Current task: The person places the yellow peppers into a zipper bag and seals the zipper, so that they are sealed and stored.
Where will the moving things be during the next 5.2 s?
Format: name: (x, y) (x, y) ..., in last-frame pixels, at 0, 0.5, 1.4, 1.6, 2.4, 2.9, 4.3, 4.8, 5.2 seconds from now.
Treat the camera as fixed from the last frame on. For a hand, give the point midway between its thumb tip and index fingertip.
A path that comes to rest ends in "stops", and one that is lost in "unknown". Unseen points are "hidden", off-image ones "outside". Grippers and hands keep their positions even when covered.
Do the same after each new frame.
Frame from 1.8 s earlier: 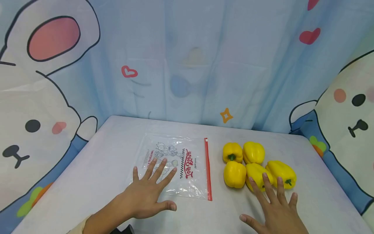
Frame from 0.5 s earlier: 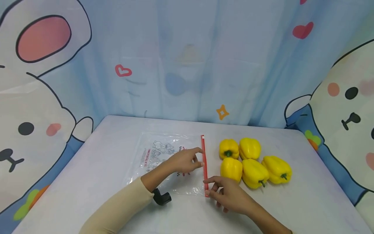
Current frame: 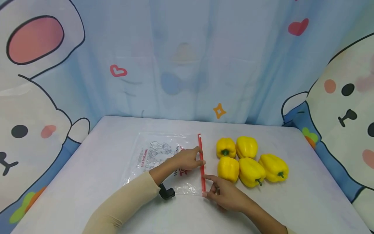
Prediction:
left hand: (214, 157) (213, 158) (209, 157) (208, 157) (202, 158) (202, 162) (202, 161) (202, 159) (199, 153)
right hand: (212, 183) (213, 182) (211, 176) (211, 176) (212, 176) (209, 171) (209, 168) stops

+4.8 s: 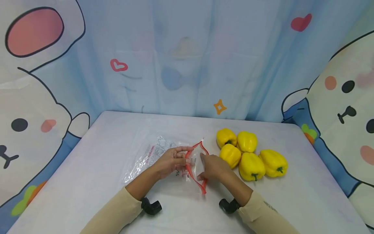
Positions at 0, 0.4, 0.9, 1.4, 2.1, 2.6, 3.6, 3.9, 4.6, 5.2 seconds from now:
yellow bell pepper: (273, 163) (273, 163) (273, 163) (273, 163) (273, 163) (273, 162) (275, 159) (276, 158) (275, 158) (277, 156)
right hand: (209, 165) (209, 162) (209, 159) (220, 164) (271, 145) (274, 158) (281, 154) (284, 154) (284, 155) (288, 152)

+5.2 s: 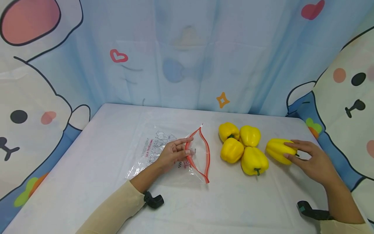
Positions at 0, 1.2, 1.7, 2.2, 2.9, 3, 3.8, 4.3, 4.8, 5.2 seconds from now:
yellow bell pepper: (281, 151) (268, 142) (240, 150) (216, 154) (207, 151) (208, 150) (202, 153) (200, 150) stops
right hand: (292, 148) (282, 142) (257, 148) (232, 150) (221, 148) (221, 148) (213, 149) (210, 145) (211, 149) (211, 148)

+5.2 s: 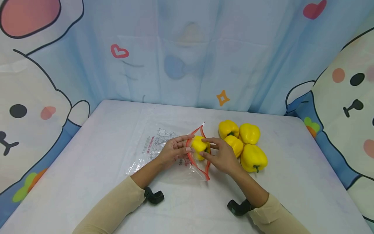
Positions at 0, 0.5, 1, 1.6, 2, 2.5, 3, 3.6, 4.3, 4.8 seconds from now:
yellow bell pepper: (199, 148) (199, 147) (196, 145) (195, 144) (193, 143) (192, 143) stops
right hand: (211, 146) (210, 145) (210, 143) (210, 142) (208, 142) (207, 142) (209, 141) (207, 140) (209, 140) (223, 152)

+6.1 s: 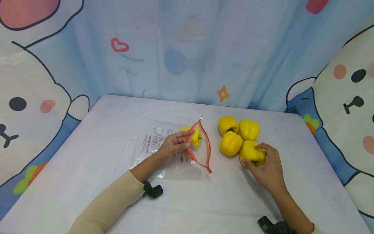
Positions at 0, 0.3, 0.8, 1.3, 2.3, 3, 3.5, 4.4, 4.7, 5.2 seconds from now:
yellow bell pepper: (252, 154) (252, 154) (253, 154) (255, 154) (261, 150) (252, 142) (230, 139) (211, 140) stops
right hand: (258, 152) (259, 152) (261, 152) (262, 152) (272, 148) (264, 143) (242, 140) (223, 140) (223, 142) (223, 144)

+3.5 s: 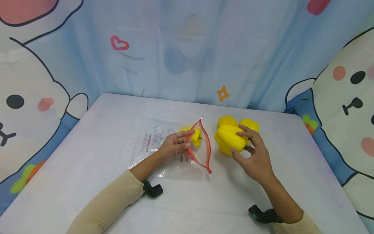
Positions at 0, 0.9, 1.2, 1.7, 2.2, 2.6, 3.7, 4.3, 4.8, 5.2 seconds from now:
yellow bell pepper: (231, 139) (211, 140) (212, 141) (211, 142) (207, 144) (206, 143) (203, 144) (202, 143) stops
right hand: (243, 141) (223, 140) (223, 142) (223, 144) (219, 144) (218, 145) (215, 145) (216, 143) (214, 141) (212, 140)

